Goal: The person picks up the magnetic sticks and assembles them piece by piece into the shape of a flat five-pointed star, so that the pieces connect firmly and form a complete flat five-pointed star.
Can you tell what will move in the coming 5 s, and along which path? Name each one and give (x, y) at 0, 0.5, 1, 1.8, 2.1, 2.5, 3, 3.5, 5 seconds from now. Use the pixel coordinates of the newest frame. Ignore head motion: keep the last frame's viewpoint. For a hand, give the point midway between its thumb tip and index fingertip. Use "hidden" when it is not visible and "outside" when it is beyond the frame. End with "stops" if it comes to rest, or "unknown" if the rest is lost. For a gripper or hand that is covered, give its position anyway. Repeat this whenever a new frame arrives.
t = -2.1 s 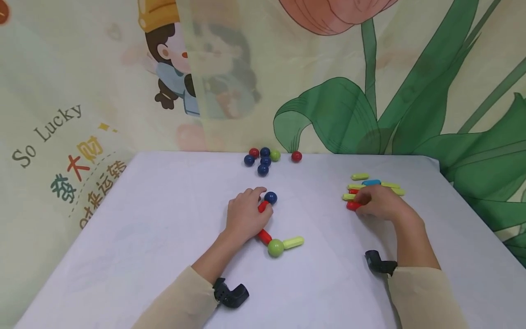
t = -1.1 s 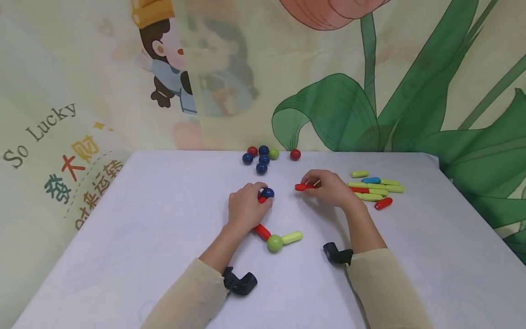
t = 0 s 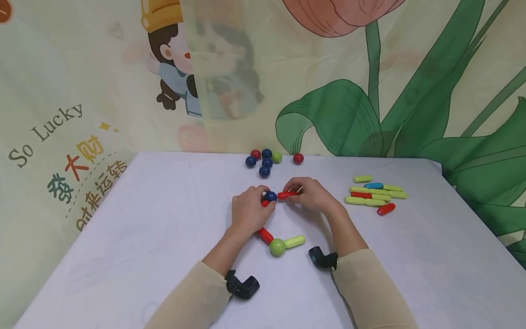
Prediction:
red magnetic ball: (298, 158) (298, 158) (298, 158) (298, 158) (300, 161) (302, 168) (304, 171) (305, 184) (300, 198)
right hand: (284, 197) (286, 198) (287, 199) (299, 163) (301, 162) (297, 168) (300, 172) (301, 187) (299, 204)

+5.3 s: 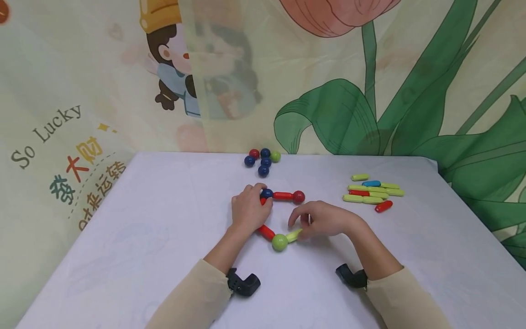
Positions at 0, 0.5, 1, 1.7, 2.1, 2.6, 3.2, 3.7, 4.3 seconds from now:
magnetic stick-and-ball assembly: (267, 233) (272, 234) (292, 233) (304, 237) (304, 237) (300, 239) stops
red magnetic stick: (283, 196) (283, 197) (278, 197) (276, 201) stops
red magnetic ball: (298, 196) (297, 196) (290, 190) (281, 194) stops
red magnetic stick: (384, 207) (384, 207) (384, 207) (384, 207) (384, 207) (382, 207) (381, 207) (373, 204) (323, 190)
left hand: (267, 194) (268, 197) (268, 204) (275, 198) stops
right hand: (294, 232) (302, 230) (306, 214) (304, 209) (303, 211) (330, 200) (383, 208) (374, 208) (322, 194)

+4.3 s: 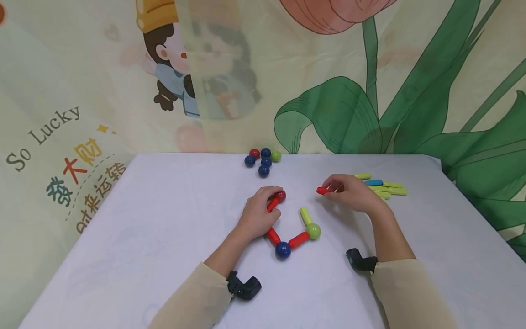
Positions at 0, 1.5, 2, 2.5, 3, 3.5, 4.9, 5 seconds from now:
magnetic stick-and-ball assembly: (299, 240) (298, 240) (301, 237) (311, 241) stops
red magnetic stick: (273, 205) (273, 204) (272, 204) (271, 226) stops
red magnetic ball: (280, 196) (280, 195) (279, 196) (271, 204) stops
red magnetic stick: (324, 190) (295, 196) (293, 197) (287, 203) stops
right hand: (324, 194) (303, 202) (302, 203) (301, 207) (299, 198) (293, 162) (279, 158) (281, 160)

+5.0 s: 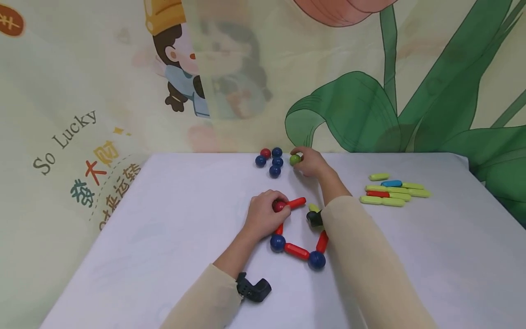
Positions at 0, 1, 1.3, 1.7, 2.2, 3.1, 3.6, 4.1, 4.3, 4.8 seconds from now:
red magnetic stick: (279, 229) (280, 225) (280, 225) (280, 225) (280, 225) (280, 225) (280, 224) (280, 219) (281, 219) (291, 200)
red magnetic ball: (279, 206) (279, 204) (279, 203) (279, 204) (280, 204) (279, 203) (279, 204) (281, 199) (281, 200) (295, 190)
red magnetic stick: (298, 202) (297, 199) (297, 199) (297, 199) (297, 200) (297, 199) (298, 200) (300, 201) (300, 201) (312, 193)
lime green magnetic ball: (294, 159) (302, 150) (308, 155) (312, 173) (313, 190) (310, 193) (310, 196) (316, 200) (316, 201) (328, 196)
right hand: (293, 160) (299, 150) (305, 156) (308, 174) (309, 190) (307, 195) (311, 201) (317, 207) (315, 206) (325, 201)

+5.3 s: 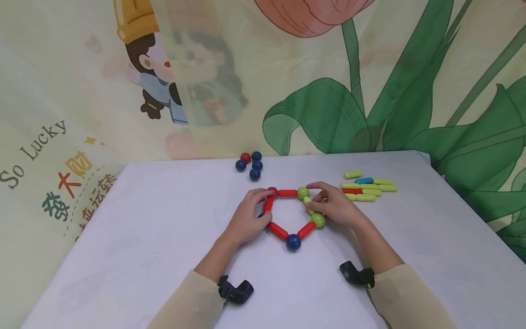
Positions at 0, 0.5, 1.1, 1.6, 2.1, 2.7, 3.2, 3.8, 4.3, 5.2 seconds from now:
yellow-green magnetic stick: (351, 196) (351, 196) (345, 197) (344, 200) (348, 191) (322, 194) (318, 196) stops
right hand: (306, 197) (309, 193) (352, 194) (346, 202) (348, 196) (321, 197) (318, 200) (323, 193) (337, 185) (368, 187)

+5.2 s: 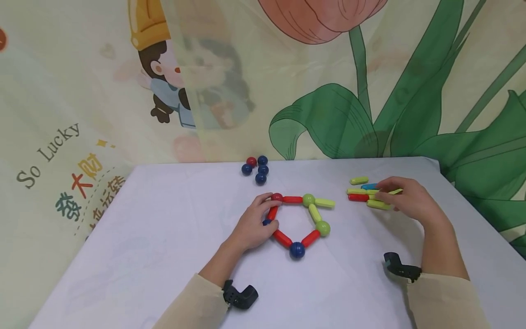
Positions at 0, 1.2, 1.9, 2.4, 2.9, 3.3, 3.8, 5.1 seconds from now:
red magnetic stick: (273, 212) (273, 213) (273, 213) (273, 212) (273, 212) (272, 212) (273, 212) (262, 209)
red magnetic ball: (277, 197) (277, 197) (277, 197) (277, 197) (277, 197) (276, 197) (276, 200) (265, 200)
yellow-green magnetic stick: (378, 205) (373, 203) (357, 197) (343, 209) (334, 218) (332, 218) (332, 217) (317, 217)
left hand: (278, 213) (278, 213) (278, 213) (278, 213) (278, 213) (278, 213) (277, 212) (266, 203)
right hand: (375, 192) (374, 206) (357, 200) (345, 206) (337, 214) (336, 213) (336, 209) (275, 178)

